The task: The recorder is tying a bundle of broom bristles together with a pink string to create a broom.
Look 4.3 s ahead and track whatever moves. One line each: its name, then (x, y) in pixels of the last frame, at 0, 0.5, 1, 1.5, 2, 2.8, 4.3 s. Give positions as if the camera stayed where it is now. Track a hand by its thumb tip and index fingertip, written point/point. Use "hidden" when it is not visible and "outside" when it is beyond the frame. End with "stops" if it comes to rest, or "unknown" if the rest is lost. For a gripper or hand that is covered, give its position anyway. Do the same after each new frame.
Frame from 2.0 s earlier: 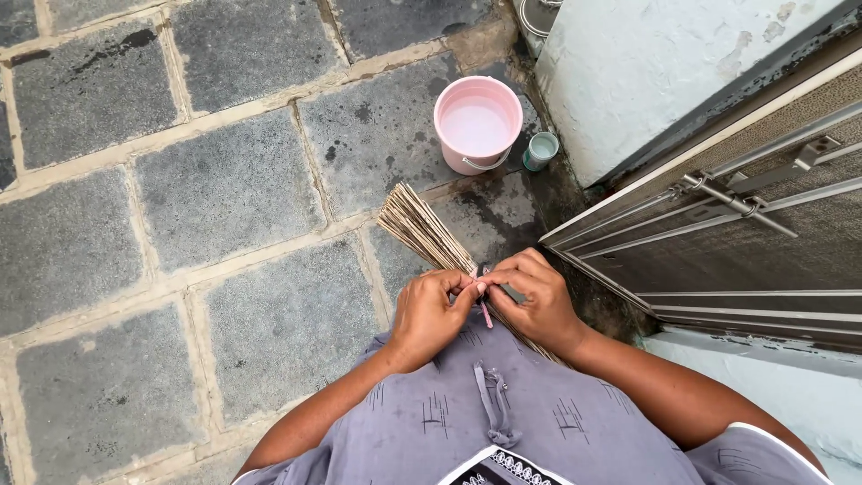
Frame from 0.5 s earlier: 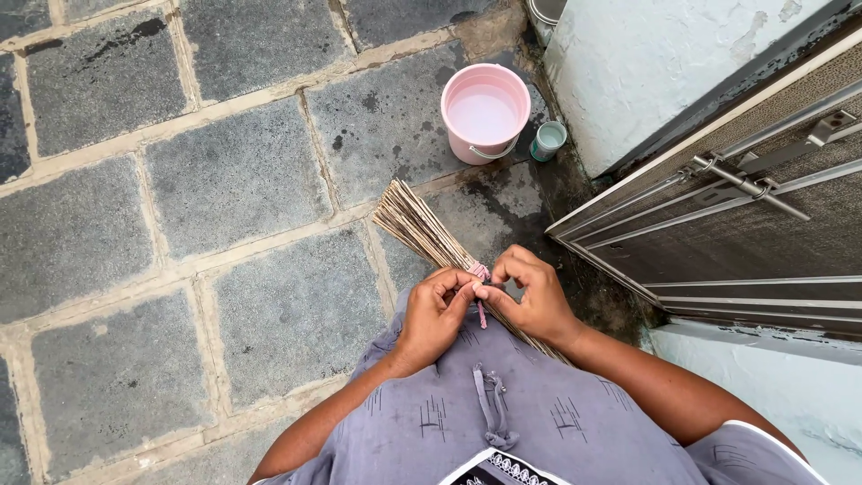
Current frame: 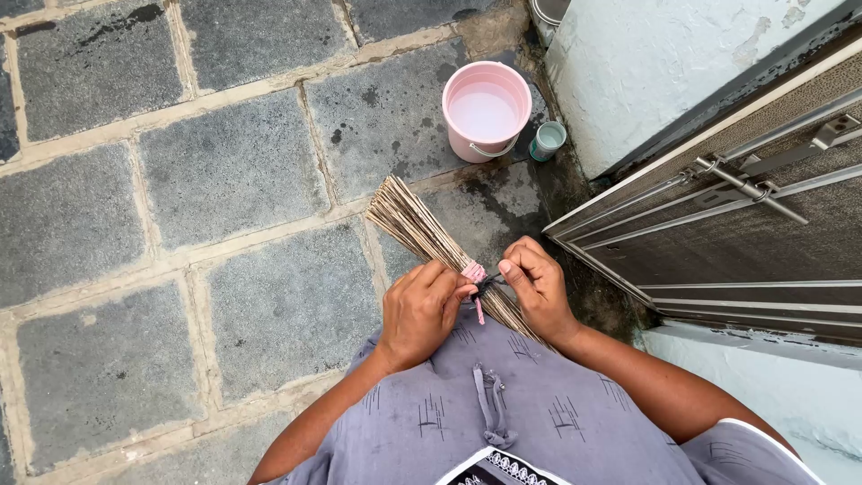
left hand: (476, 288)/(457, 288) (478, 301)/(469, 295) (469, 306)/(455, 301) (470, 299)/(460, 292) (492, 287)/(483, 289) (456, 271)/(456, 264) (476, 276)/(469, 275)
right hand: (502, 265)/(511, 279) (520, 259)/(515, 264) (522, 244)/(516, 254) (525, 244)/(516, 254) (511, 262)/(506, 262) (493, 277)/(489, 271) (488, 274)/(486, 267)

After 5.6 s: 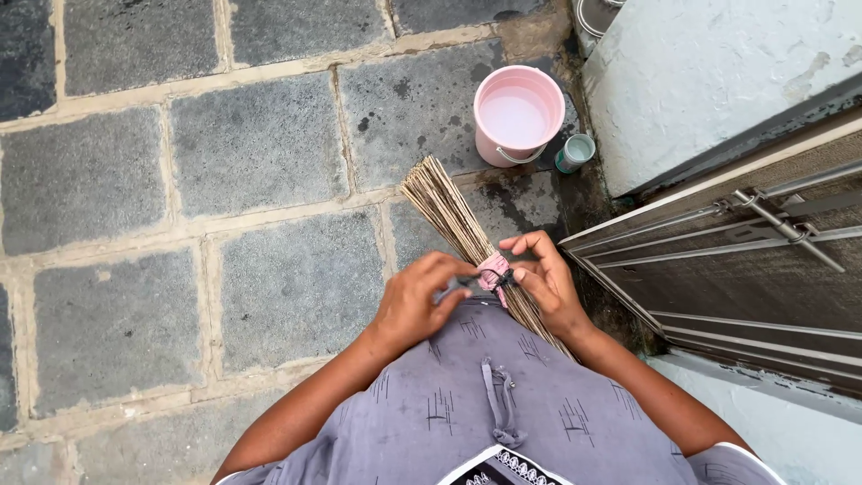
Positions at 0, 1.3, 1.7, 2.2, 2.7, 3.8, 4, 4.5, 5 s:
left hand: (472, 295)/(476, 275) (482, 277)/(487, 267) (488, 291)/(488, 279) (475, 280)/(479, 268) (479, 276)/(484, 279) (485, 296)/(489, 246) (483, 303)/(479, 260) (487, 316)/(482, 264) (477, 301)/(486, 259)
right hand: (521, 273)/(520, 260) (510, 291)/(507, 283) (519, 289)/(502, 278) (522, 285)/(513, 278) (530, 284)/(523, 279) (518, 277)/(509, 267) (503, 283)/(496, 275) (504, 282)/(503, 276) (506, 280)/(494, 272)

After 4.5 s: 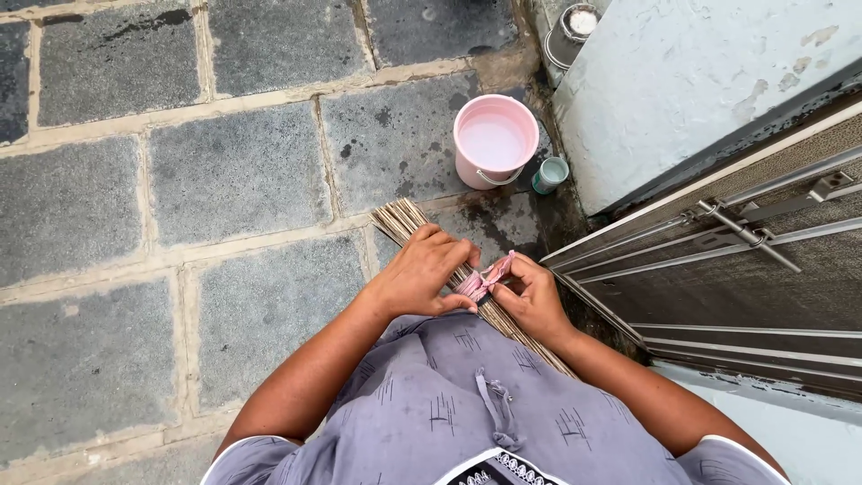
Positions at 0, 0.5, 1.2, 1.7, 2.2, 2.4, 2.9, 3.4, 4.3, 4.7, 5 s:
bundle of broom bristles: (498, 318) (505, 314) (508, 320) (510, 316) (511, 320) (513, 319) (515, 318) (517, 321) (518, 328) stops
pink string: (477, 284) (475, 285) (479, 289) (480, 284) (479, 288) (480, 288) (485, 289) (491, 294) stops
left hand: (477, 316)/(470, 265) (466, 304)/(474, 261) (471, 308)/(472, 267) (471, 310)/(476, 264) (475, 309)/(474, 269) (476, 311)/(476, 271) (478, 309)/(478, 276) (478, 310)/(499, 286) (476, 314)/(494, 290) stops
right hand: (491, 284)/(491, 279) (495, 279)/(483, 271) (501, 288)/(492, 276) (504, 272)/(503, 267) (504, 288)/(497, 276) (505, 288)/(506, 276) (505, 284)/(506, 281) (507, 282)/(511, 283) (516, 296)/(509, 280) (515, 305)/(518, 292) (540, 266)/(531, 267)

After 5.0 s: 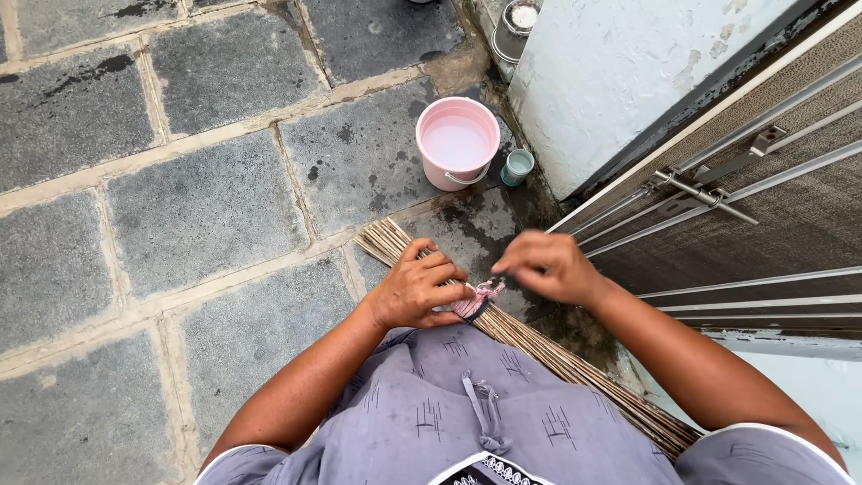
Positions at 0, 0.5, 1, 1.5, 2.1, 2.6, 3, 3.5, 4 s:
pink string: (474, 299) (476, 298) (478, 307) (481, 301) (479, 304) (477, 303) (482, 299) (477, 296) (482, 283)
left hand: (461, 319)/(471, 296) (468, 316)/(477, 291) (468, 322)/(482, 300) (474, 315)/(476, 300) (472, 317)/(475, 300) (474, 316)/(478, 301) (470, 315)/(474, 297) (467, 309)/(471, 284) (480, 294)/(468, 290)
right hand: (513, 261)/(505, 263) (494, 291)/(493, 283) (502, 290)/(493, 284) (497, 296)/(499, 289) (502, 299)/(492, 287) (494, 300)/(488, 286) (518, 252)/(513, 261) (488, 300)/(484, 291) (486, 281)/(492, 287)

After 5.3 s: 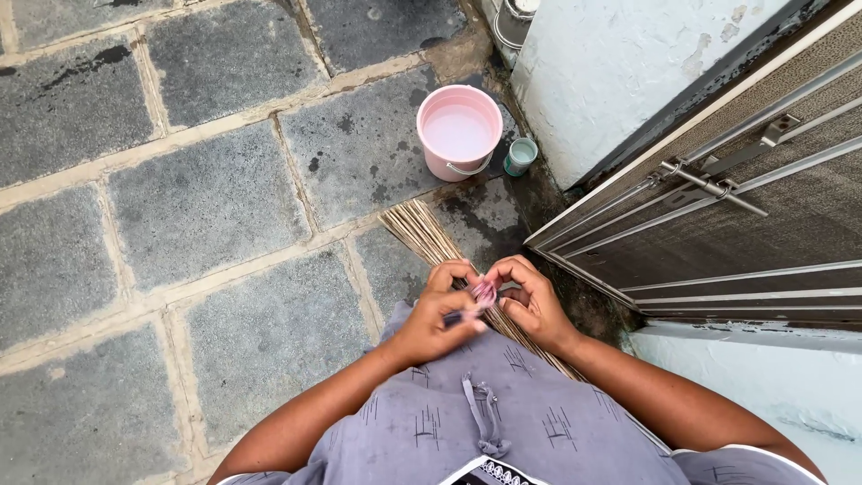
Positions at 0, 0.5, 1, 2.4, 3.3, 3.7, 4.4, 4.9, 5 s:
bundle of broom bristles: (504, 321) (502, 318) (504, 309) (461, 256) (465, 252) (451, 267) (491, 301) (499, 304) (500, 306)
pink string: (482, 292) (475, 293) (486, 284) (461, 260) (438, 240) (432, 262) (449, 277) (466, 271) (472, 274)
left hand: (473, 322)/(469, 319) (460, 317)/(443, 315) (429, 282)/(410, 285) (471, 273)/(462, 242) (453, 281)/(459, 249) (414, 257)/(398, 223) (436, 235)/(446, 239) (450, 240)/(465, 244) (450, 241)/(466, 245)
right hand: (504, 301)/(489, 280) (501, 278)/(496, 284) (528, 268)/(521, 272) (488, 256)/(480, 255) (452, 247)/(456, 226) (446, 278)/(453, 253) (472, 275)/(463, 261) (476, 248)/(477, 233) (477, 230)/(477, 230)

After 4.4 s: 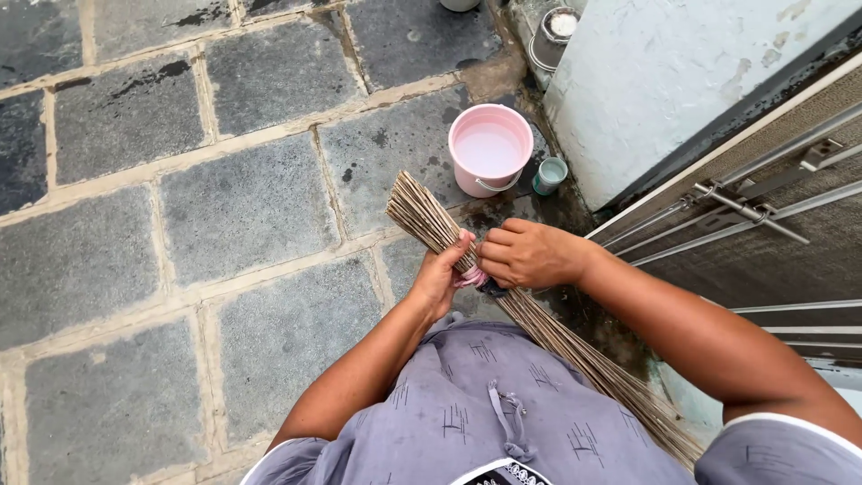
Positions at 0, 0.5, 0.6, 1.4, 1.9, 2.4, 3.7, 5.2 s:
bundle of broom bristles: (512, 302) (519, 305) (521, 307) (514, 303) (513, 297) (536, 275) (566, 173) (475, 140)
pink string: (473, 273) (490, 270) (494, 274) (482, 278) (491, 272) (491, 255) (468, 263) (468, 238)
left hand: (461, 233)/(470, 239) (476, 239)/(490, 244) (476, 239)/(490, 245) (455, 239)/(474, 248) (475, 248)/(477, 214) (462, 217)/(449, 212) (423, 241)/(410, 235) (383, 290)/(355, 269)
right hand: (496, 273)/(488, 259) (501, 248)/(503, 233) (502, 231)/(502, 231) (513, 220)/(520, 205) (490, 290)/(490, 264) (480, 302)/(463, 298) (506, 233)/(500, 214) (478, 184)/(465, 171)

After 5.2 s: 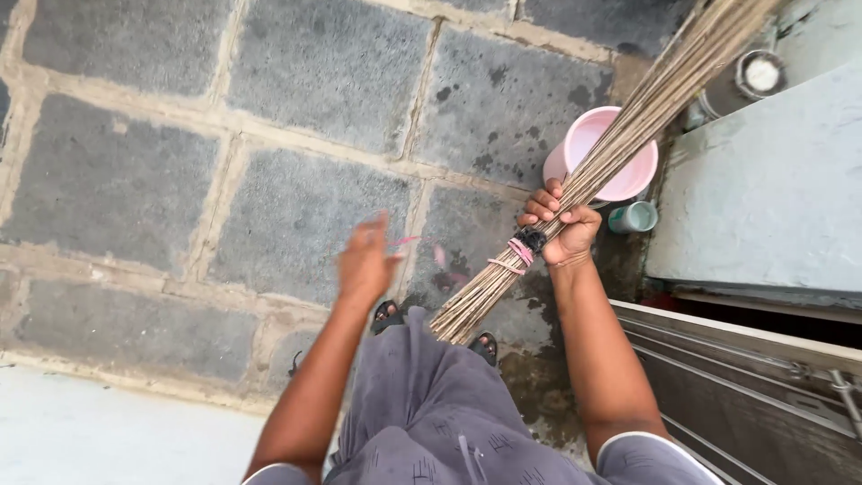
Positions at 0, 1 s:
bundle of broom bristles: (593, 172) (545, 152)
pink string: (516, 255) (476, 211)
left hand: (406, 255)/(390, 218) (419, 211)/(427, 227)
right hand: (566, 218)/(561, 197) (526, 190)/(521, 174)

